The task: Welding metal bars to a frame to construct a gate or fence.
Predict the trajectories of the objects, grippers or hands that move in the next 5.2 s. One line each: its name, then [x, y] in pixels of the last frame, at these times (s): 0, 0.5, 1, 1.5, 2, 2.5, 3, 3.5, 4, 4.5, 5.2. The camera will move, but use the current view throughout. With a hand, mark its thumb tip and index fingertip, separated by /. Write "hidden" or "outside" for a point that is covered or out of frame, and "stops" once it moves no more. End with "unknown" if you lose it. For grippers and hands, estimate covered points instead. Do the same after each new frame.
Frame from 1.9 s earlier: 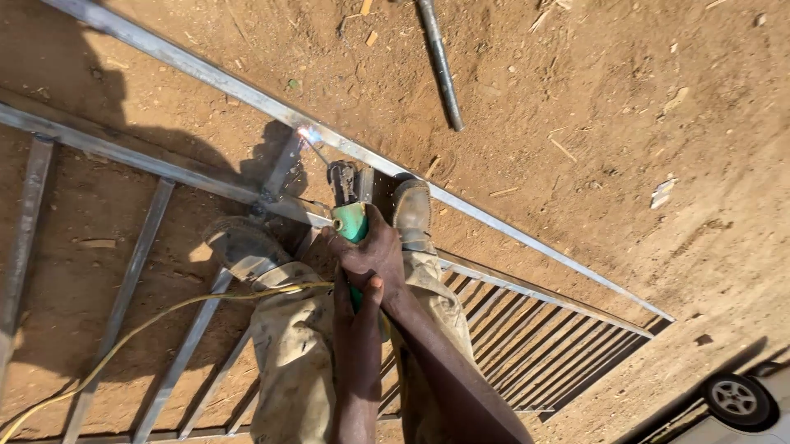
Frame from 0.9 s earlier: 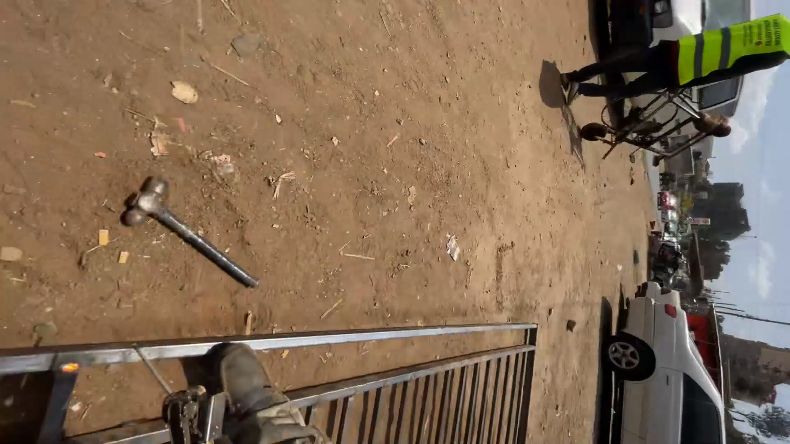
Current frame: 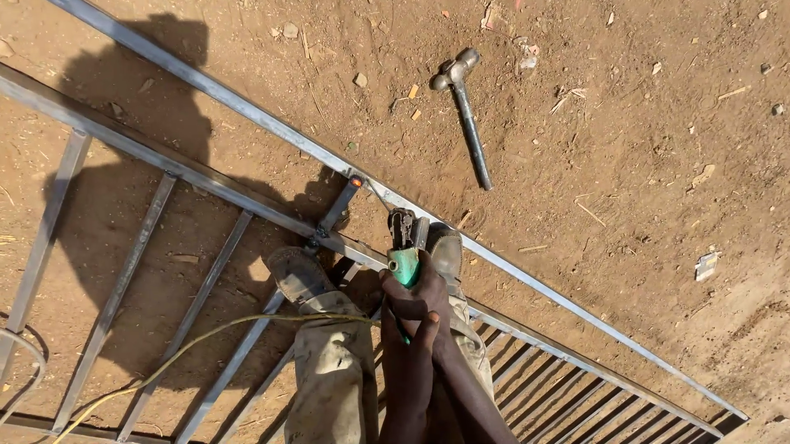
green welding electrode holder with rod: [404, 264] [391, 255] [389, 256] [394, 255] [391, 255] [392, 251] [390, 251] [395, 250] [390, 252] [394, 250] [396, 248]
left hand: [433, 313]/[390, 291] [425, 314]/[393, 286] [423, 315]/[398, 291] [426, 315]/[400, 289] [425, 313]/[400, 290] [423, 312]/[401, 284] [422, 313]/[397, 286] [424, 311]/[400, 278] [422, 310]/[395, 283] [422, 310]/[397, 280] [421, 308]/[398, 277]
right hand: [387, 273]/[410, 262] [374, 262]/[394, 260] [374, 264]/[394, 265] [377, 262]/[398, 257] [374, 260]/[395, 264] [375, 259]/[397, 261] [373, 259]/[392, 261] [376, 256]/[399, 255] [374, 257]/[396, 250] [376, 256]/[396, 257] [376, 253]/[397, 246]

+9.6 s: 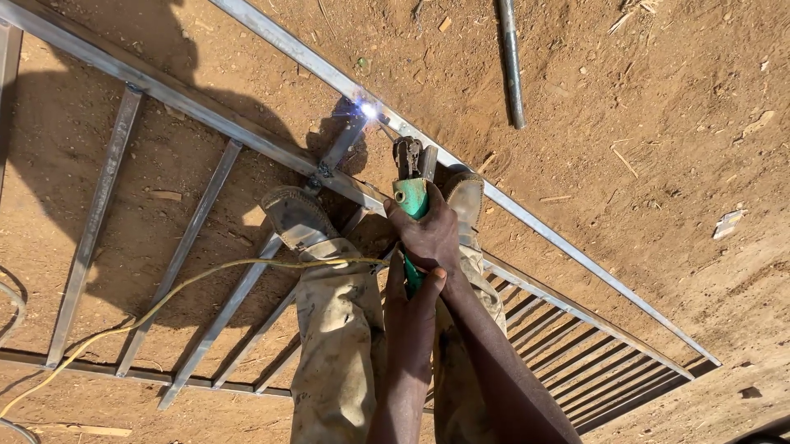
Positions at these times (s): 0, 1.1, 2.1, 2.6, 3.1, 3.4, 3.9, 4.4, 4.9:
green welding electrode holder with rod: [411, 196] [385, 245] [353, 292] [345, 269] [348, 263] [350, 262] [348, 263] [354, 264] [346, 263]
left hand: [440, 272]/[420, 236] [439, 272]/[400, 268] [382, 343]/[354, 302] [381, 332]/[336, 300] [390, 331]/[341, 295] [397, 324]/[345, 297] [404, 317]/[353, 289] [402, 318]/[352, 293] [395, 323]/[349, 293]
right hand: [389, 201]/[403, 194] [362, 256]/[396, 234] [343, 306]/[367, 281] [327, 271]/[354, 270] [329, 267]/[359, 257] stops

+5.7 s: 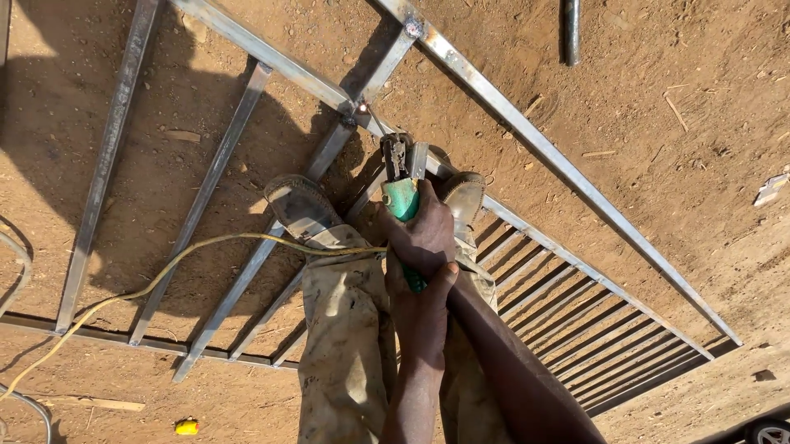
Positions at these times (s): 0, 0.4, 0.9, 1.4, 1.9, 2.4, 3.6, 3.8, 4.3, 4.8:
left hand: [463, 256]/[398, 238] [462, 258]/[398, 239] [467, 254]/[401, 231] [463, 255]/[401, 235] [457, 258]/[396, 239] [459, 255]/[399, 235] [456, 254]/[398, 234] [455, 255]/[393, 235] [455, 254]/[395, 233] [448, 261]/[389, 238]
right hand: [378, 207]/[406, 203] [377, 209]/[404, 202] [381, 204]/[408, 199] [372, 206]/[402, 199] [374, 204]/[401, 197] [373, 204]/[402, 194] [373, 200]/[402, 189] [373, 195]/[401, 192] [374, 199]/[403, 193] [372, 200]/[396, 189]

